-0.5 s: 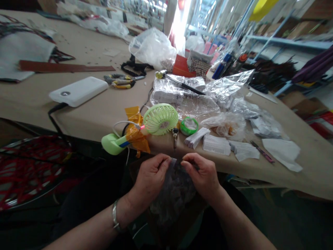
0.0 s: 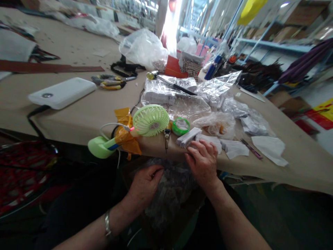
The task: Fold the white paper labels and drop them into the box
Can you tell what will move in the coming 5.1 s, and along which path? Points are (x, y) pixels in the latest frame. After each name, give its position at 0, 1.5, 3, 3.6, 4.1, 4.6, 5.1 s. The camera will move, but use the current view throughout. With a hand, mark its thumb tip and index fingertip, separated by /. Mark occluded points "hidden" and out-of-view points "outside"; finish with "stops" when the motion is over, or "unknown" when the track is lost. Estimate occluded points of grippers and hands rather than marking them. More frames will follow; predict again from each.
white paper label: hidden (172, 180) (181, 187) (179, 185) (180, 188) (178, 189) (173, 189)
left hand: (163, 171)/(166, 171) (178, 168)/(180, 170) (187, 174)/(192, 177) (187, 175)/(190, 177) (187, 177)/(189, 180) (183, 178)/(188, 178) (179, 176)/(183, 180)
right hand: (187, 154)/(187, 150) (180, 137)/(181, 125) (188, 189)/(182, 191) (205, 180)/(202, 171) (236, 164)/(232, 160) (183, 197)/(179, 198) (177, 201)/(175, 202)

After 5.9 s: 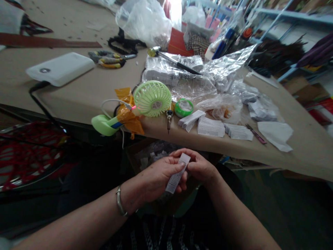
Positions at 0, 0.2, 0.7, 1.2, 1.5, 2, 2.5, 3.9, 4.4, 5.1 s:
white paper label: (178, 173) (176, 174) (171, 168) (171, 168) (170, 169) (170, 173) (168, 170) (167, 137) (168, 135) hidden
left hand: (187, 164)/(189, 173) (187, 165)/(186, 175) (183, 161)/(184, 165) (181, 158)/(180, 167) (180, 161)/(180, 168) (181, 164)/(181, 174) (180, 161)/(179, 172) (165, 137)/(168, 142) (165, 135)/(167, 141) (162, 146)/(165, 143)
right hand: (185, 168)/(176, 156) (183, 167)/(178, 160) (179, 161)/(177, 147) (180, 158)/(179, 144) (176, 158)/(171, 148) (182, 168)/(171, 158) (175, 162)/(169, 152) (170, 137)/(170, 139) (172, 135)/(171, 138) (190, 137)/(190, 129)

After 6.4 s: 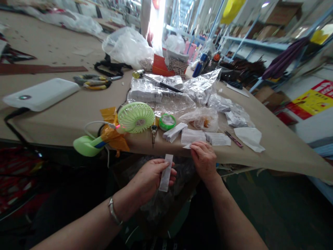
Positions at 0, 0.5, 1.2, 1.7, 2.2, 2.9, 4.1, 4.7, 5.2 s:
white paper label: (166, 173) (164, 177) (163, 178) (167, 176) (160, 173) (162, 179) (163, 187) (160, 182) (157, 181)
left hand: (171, 163)/(174, 165) (172, 166)/(175, 168) (170, 167)/(171, 169) (171, 167)/(176, 169) (166, 168)/(167, 169) (167, 168)/(172, 170) (173, 180)/(172, 189) (169, 175)/(168, 183) (166, 172)/(167, 179)
right hand: (192, 150)/(190, 147) (169, 180)/(164, 182) (210, 154)/(213, 144) (203, 163)/(199, 160) (162, 187)/(157, 188) (173, 177)/(172, 165) (169, 180)/(163, 175) (167, 171)/(164, 162) (166, 166)/(166, 161)

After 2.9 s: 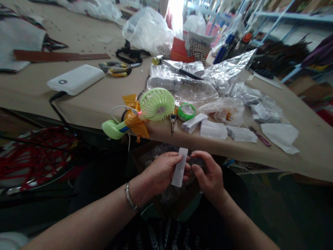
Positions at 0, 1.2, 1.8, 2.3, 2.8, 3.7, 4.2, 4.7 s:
white paper label: (180, 167) (182, 175) (178, 170) (175, 168) (173, 153) (172, 140) (172, 137) hidden
left hand: (185, 158)/(189, 160) (192, 169)/(191, 178) (188, 164)/(186, 172) (184, 161)/(185, 168) (179, 158)/(181, 163) (169, 139)/(172, 143) (169, 137)/(171, 141) (168, 148)/(170, 148)
right hand: (191, 167)/(191, 155) (188, 169)/(182, 163) (186, 160)/(182, 151) (185, 155)/(184, 150) (178, 148)/(179, 152) (175, 139)/(175, 142) (175, 138)/(174, 140) (188, 142)/(188, 141)

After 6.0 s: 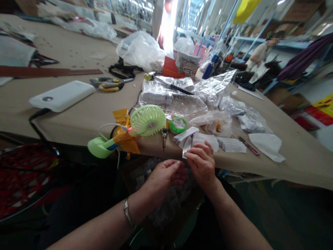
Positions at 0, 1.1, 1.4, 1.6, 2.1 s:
white paper label: (187, 147) (187, 175) (185, 174) (184, 176) (184, 179)
left hand: (182, 163)/(185, 167) (193, 166)/(196, 169) (194, 167)/(198, 168) (194, 168)/(196, 169) (195, 168)/(192, 172)
right hand: (187, 156)/(184, 158) (201, 164)/(196, 163) (188, 179)/(183, 183) (196, 179)/(192, 175) (227, 159)/(226, 151)

